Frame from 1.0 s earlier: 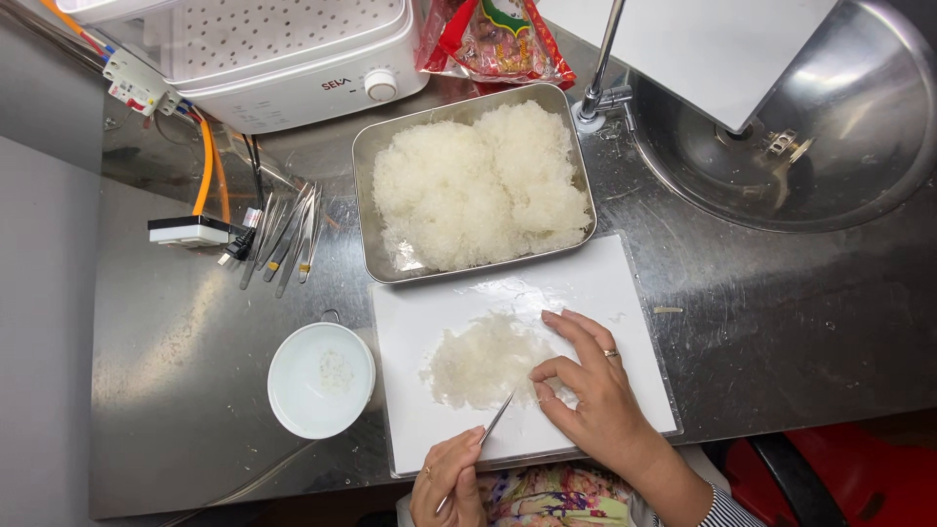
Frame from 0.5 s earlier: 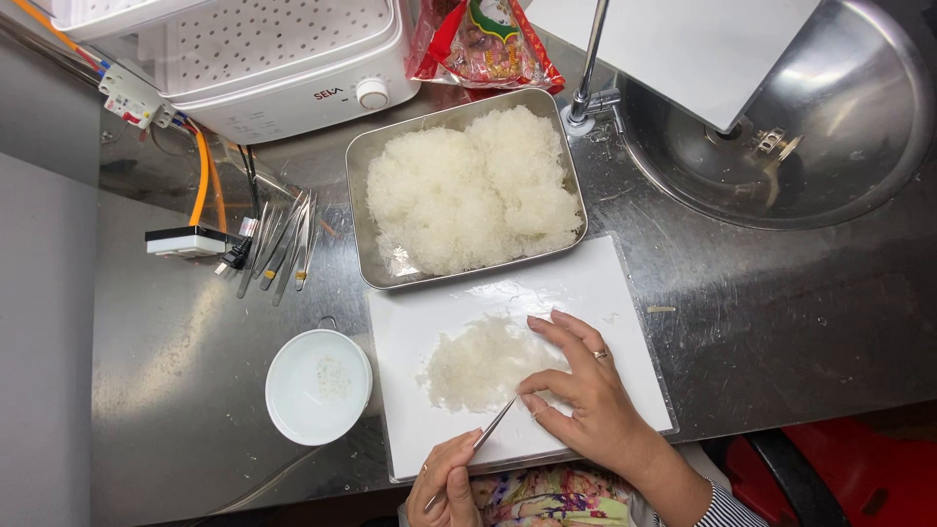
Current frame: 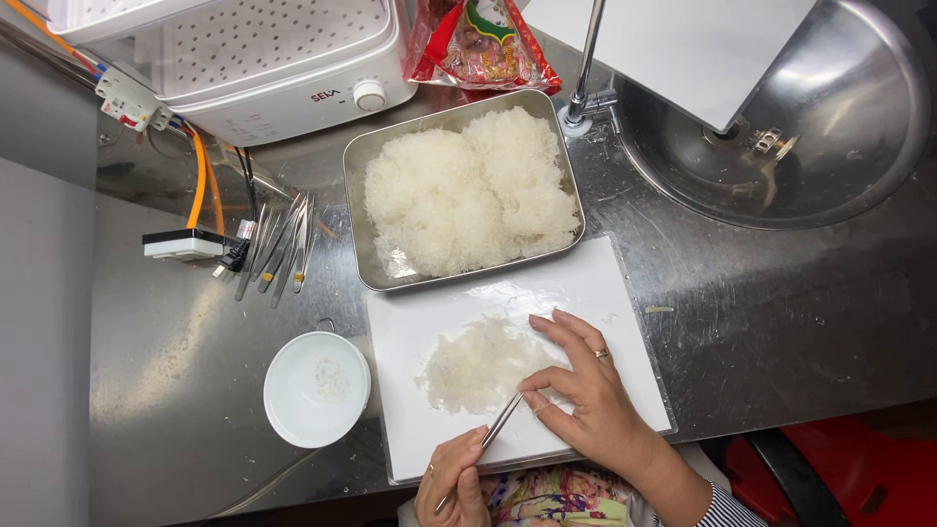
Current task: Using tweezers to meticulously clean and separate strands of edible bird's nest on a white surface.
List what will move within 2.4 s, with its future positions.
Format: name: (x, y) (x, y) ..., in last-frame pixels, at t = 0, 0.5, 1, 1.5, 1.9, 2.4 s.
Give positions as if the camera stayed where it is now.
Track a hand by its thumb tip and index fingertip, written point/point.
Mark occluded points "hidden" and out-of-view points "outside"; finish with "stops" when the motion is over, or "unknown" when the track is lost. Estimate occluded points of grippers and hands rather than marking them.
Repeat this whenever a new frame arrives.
metal tweezers: (482, 445) (483, 445) (438, 453) (343, 464) (511, 435) (502, 437)
left hand: (467, 465)/(480, 446) (469, 463)/(482, 444) (422, 481)/(432, 456) (349, 510)/(348, 477) (504, 463)/(514, 445) (493, 463)/(501, 443)
right hand: (524, 391)/(523, 391) (524, 391)/(523, 392) (536, 381)/(531, 382) (555, 368)/(546, 362) (551, 384)/(548, 369) (553, 380)/(548, 369)

